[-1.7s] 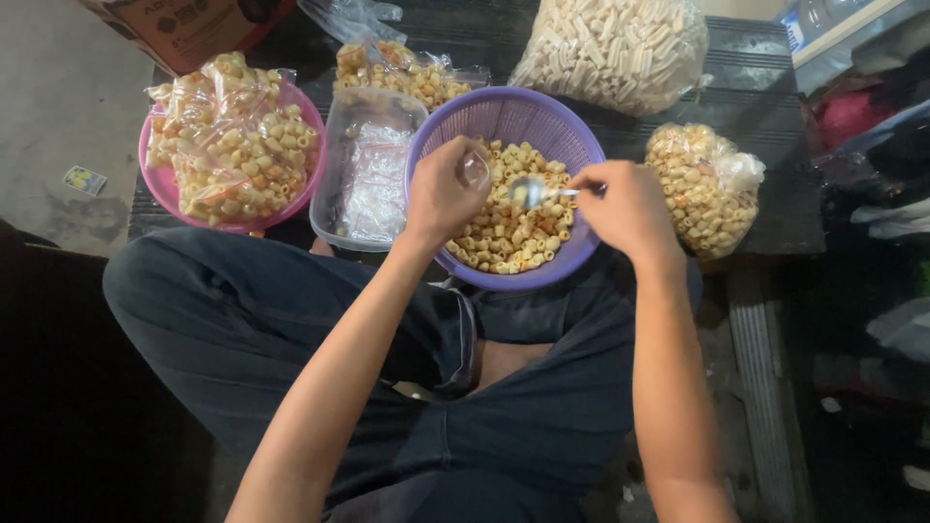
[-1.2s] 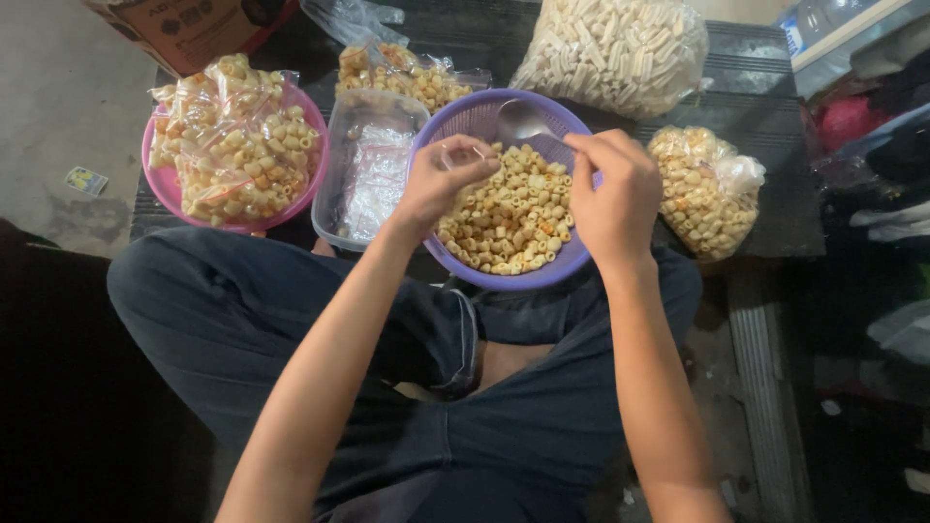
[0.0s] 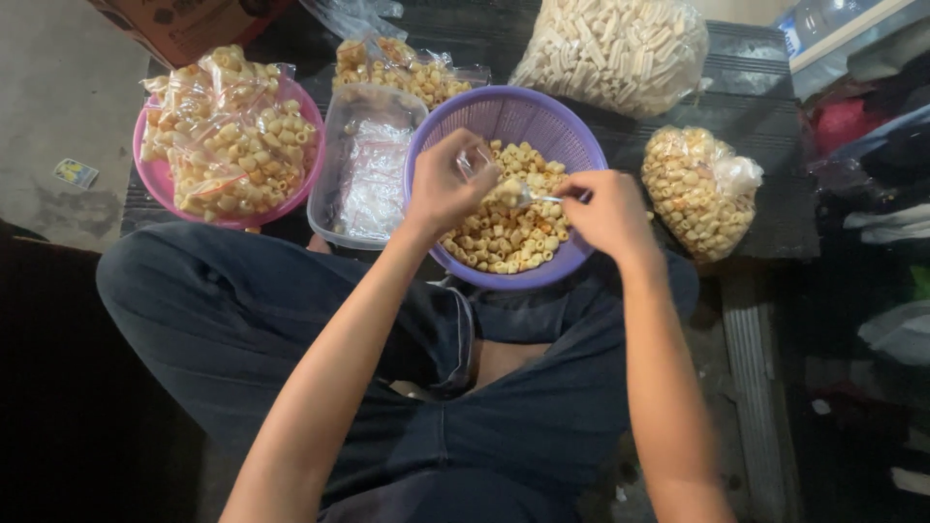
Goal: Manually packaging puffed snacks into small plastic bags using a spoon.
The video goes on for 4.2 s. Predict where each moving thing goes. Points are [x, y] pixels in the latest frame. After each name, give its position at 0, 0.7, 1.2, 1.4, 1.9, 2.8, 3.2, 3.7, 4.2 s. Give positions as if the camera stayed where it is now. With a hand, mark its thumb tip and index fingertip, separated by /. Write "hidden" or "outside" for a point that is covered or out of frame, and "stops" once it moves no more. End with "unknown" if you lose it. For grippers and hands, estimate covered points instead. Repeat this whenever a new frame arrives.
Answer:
metal spoon: [541, 198] [535, 194] [530, 191] [544, 176] [555, 150] [499, 206] [517, 203] [550, 163] [541, 153]
small clear plastic bag: [471, 167] [501, 178] [505, 181] [507, 188] [486, 176] [456, 159] [464, 166] [474, 169] [456, 156]
left hand: [496, 168]/[488, 155] [522, 195]/[514, 176] [535, 202]/[525, 182] [535, 209]/[527, 193] [522, 194]/[515, 179] [477, 163]/[473, 150] [488, 173]/[480, 159] [496, 184]/[489, 169] [509, 166]/[483, 147]
right hand: [564, 202]/[553, 196] [539, 195]/[531, 200] [567, 194]/[548, 199] [584, 192]/[560, 187] [612, 166]/[587, 158] [514, 207]/[506, 211] [530, 205]/[522, 205] [582, 174]/[565, 169] [568, 165]/[554, 161]

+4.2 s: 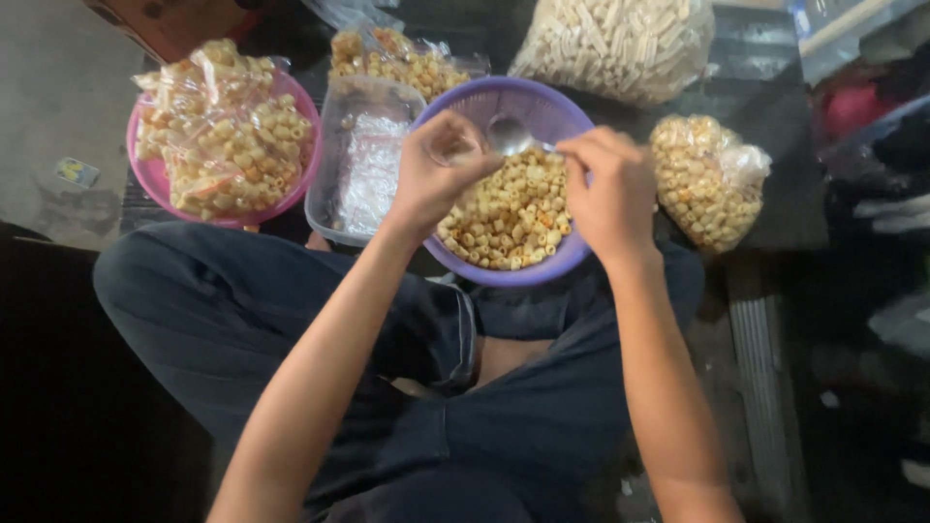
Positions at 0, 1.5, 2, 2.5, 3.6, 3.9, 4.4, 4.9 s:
metal spoon: [541, 145] [539, 147] [553, 143] [514, 208] [538, 130] [544, 167] [499, 217] [554, 179]
small clear plastic bag: [453, 150] [473, 164] [464, 156] [446, 144] [477, 162] [459, 154] [450, 154] [467, 160]
left hand: [507, 159]/[481, 140] [487, 178]/[482, 158] [504, 166]/[491, 153] [482, 146]/[466, 137] [504, 174]/[490, 150] [497, 141]/[477, 129] [485, 151]/[474, 131] [482, 168]/[481, 152]
right hand: [568, 157]/[555, 153] [578, 164]/[553, 159] [581, 157]/[569, 153] [539, 216]/[517, 215] [584, 142]/[561, 139] [576, 171]/[558, 172] [513, 218]/[503, 212] [580, 185]/[567, 177]

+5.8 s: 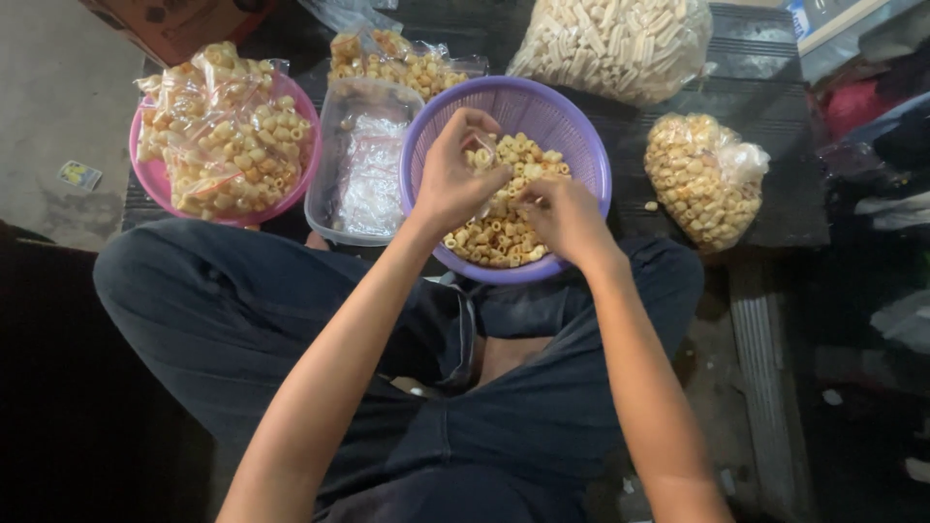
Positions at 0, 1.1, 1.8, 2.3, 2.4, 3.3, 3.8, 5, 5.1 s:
metal spoon: [516, 208] [516, 215] [516, 215] [516, 215] [516, 215] [516, 215] [500, 214] stops
small clear plastic bag: [481, 154] [504, 176] [496, 179] [487, 182] [481, 178] [403, 183] [381, 175] [376, 143] [393, 140]
left hand: [507, 168]/[497, 126] [522, 214]/[515, 180] [519, 199]/[500, 172] [518, 193]/[508, 169] [516, 182]/[503, 163] [447, 167]/[416, 145] [419, 154]/[385, 137] [407, 123]/[392, 122] [429, 120]/[414, 112]
right hand: [530, 209]/[519, 203] [528, 168]/[530, 166] [499, 168]/[507, 191] [501, 177]/[505, 181] [518, 159]/[518, 167] [523, 181]/[528, 192] [505, 199]/[513, 201] [511, 223]/[507, 220] [512, 222]/[504, 217]

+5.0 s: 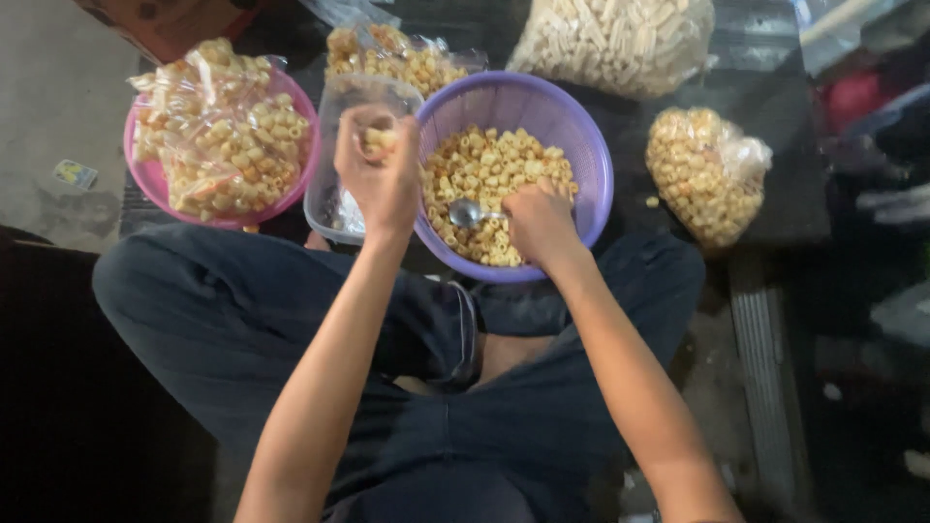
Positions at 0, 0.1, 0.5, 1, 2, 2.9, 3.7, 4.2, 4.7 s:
metal spoon: [498, 215] [496, 212] [502, 189] [502, 214] [524, 144] [514, 213] stops
small clear plastic bag: [378, 142] [395, 138] [459, 148] [459, 166] [464, 166] [385, 172] [497, 190] [490, 186] [488, 170]
left hand: [409, 121]/[393, 120] [431, 118]/[415, 110] [495, 145]/[477, 136] [494, 168]/[476, 154] [500, 177]/[480, 149] [431, 154]/[400, 143] [526, 191]/[505, 171] [512, 189]/[504, 158] [500, 171]/[489, 160]
right hand: [513, 219]/[508, 217] [513, 219]/[506, 214] [521, 210]/[512, 202] [511, 221]/[504, 220] [558, 165]/[539, 158] [531, 214]/[519, 215] [487, 200]/[499, 180] [499, 193]/[497, 190] [511, 174]/[505, 143]

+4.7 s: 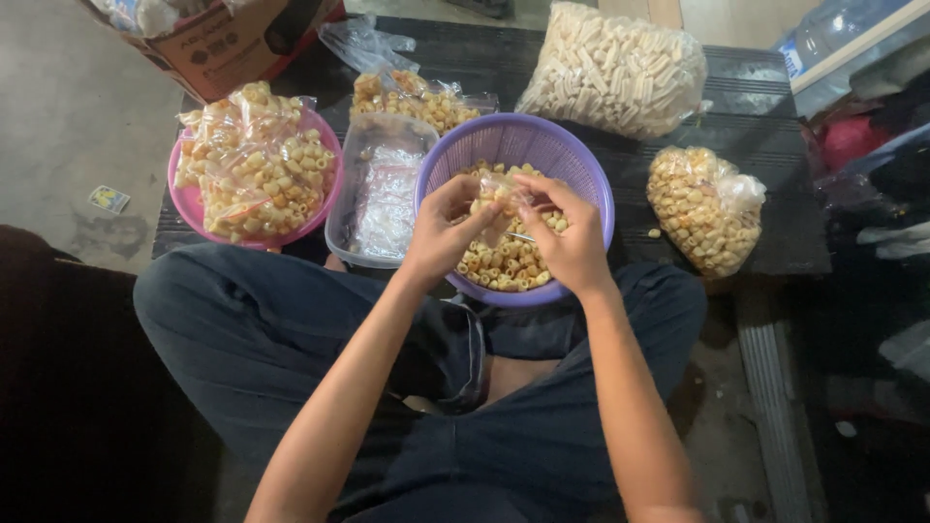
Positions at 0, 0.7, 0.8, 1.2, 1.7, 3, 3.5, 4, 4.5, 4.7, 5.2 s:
small clear plastic bag: [496, 200] [499, 223] [497, 229] [501, 242] [498, 237] [520, 92] [497, 89] [470, 114] [481, 108] stops
small clear plastic bag: hidden hidden hidden hidden hidden hidden hidden hidden [385, 191] [430, 237] [466, 239]
left hand: [506, 202]/[497, 191] [501, 217]/[498, 214] [491, 217]/[492, 215] [499, 221]/[494, 221] [504, 219]/[502, 224] [394, 154]/[395, 142] [413, 208]/[391, 169] [389, 188]/[384, 169] [379, 171]/[373, 131] [418, 193]/[420, 152] [483, 249]/[491, 163]
right hand: [516, 205]/[511, 177] [511, 223]/[525, 203] [501, 223]/[517, 201] [510, 220]/[527, 201] [513, 217]/[529, 193] [547, 79]/[539, 75] [514, 73]/[503, 77] [480, 107]/[475, 111] [498, 108]/[486, 104] [451, 231]/[452, 196] [494, 252]/[476, 228]

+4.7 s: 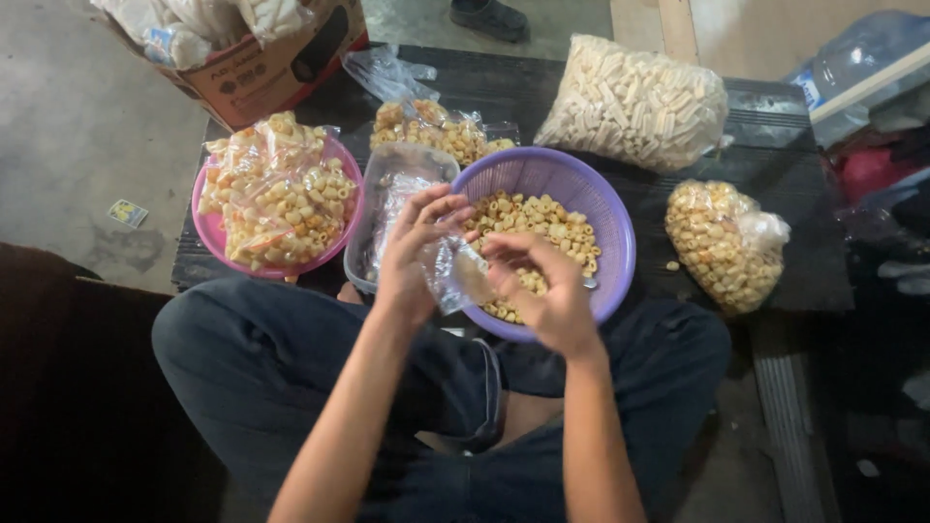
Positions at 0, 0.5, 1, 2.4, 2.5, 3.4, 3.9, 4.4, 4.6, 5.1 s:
metal spoon: [533, 263] [533, 263] [533, 263] [529, 262] [534, 254] [525, 263] [543, 262] [587, 232] [551, 234] [594, 174]
small clear plastic bag: [455, 273] [495, 281] [510, 277] [486, 216] [485, 220] [497, 219] [495, 217] [509, 232] [512, 235] [494, 231]
left hand: [446, 229]/[447, 188] [510, 289]/[522, 204] [528, 311]/[526, 260] [510, 211]/[502, 204] [513, 218]/[502, 205] [530, 225]/[513, 213] [532, 225]/[518, 212] [532, 240]/[523, 219] [532, 250]/[522, 217] [528, 212]/[516, 198]
right hand: [481, 272]/[482, 237] [523, 294]/[507, 271] [522, 301]/[520, 305] [536, 271]/[539, 262] [540, 271]/[542, 247] [526, 266]/[525, 265] [553, 262]/[543, 262] [606, 234]/[592, 235] [565, 239]/[555, 235] [623, 192]/[607, 188]

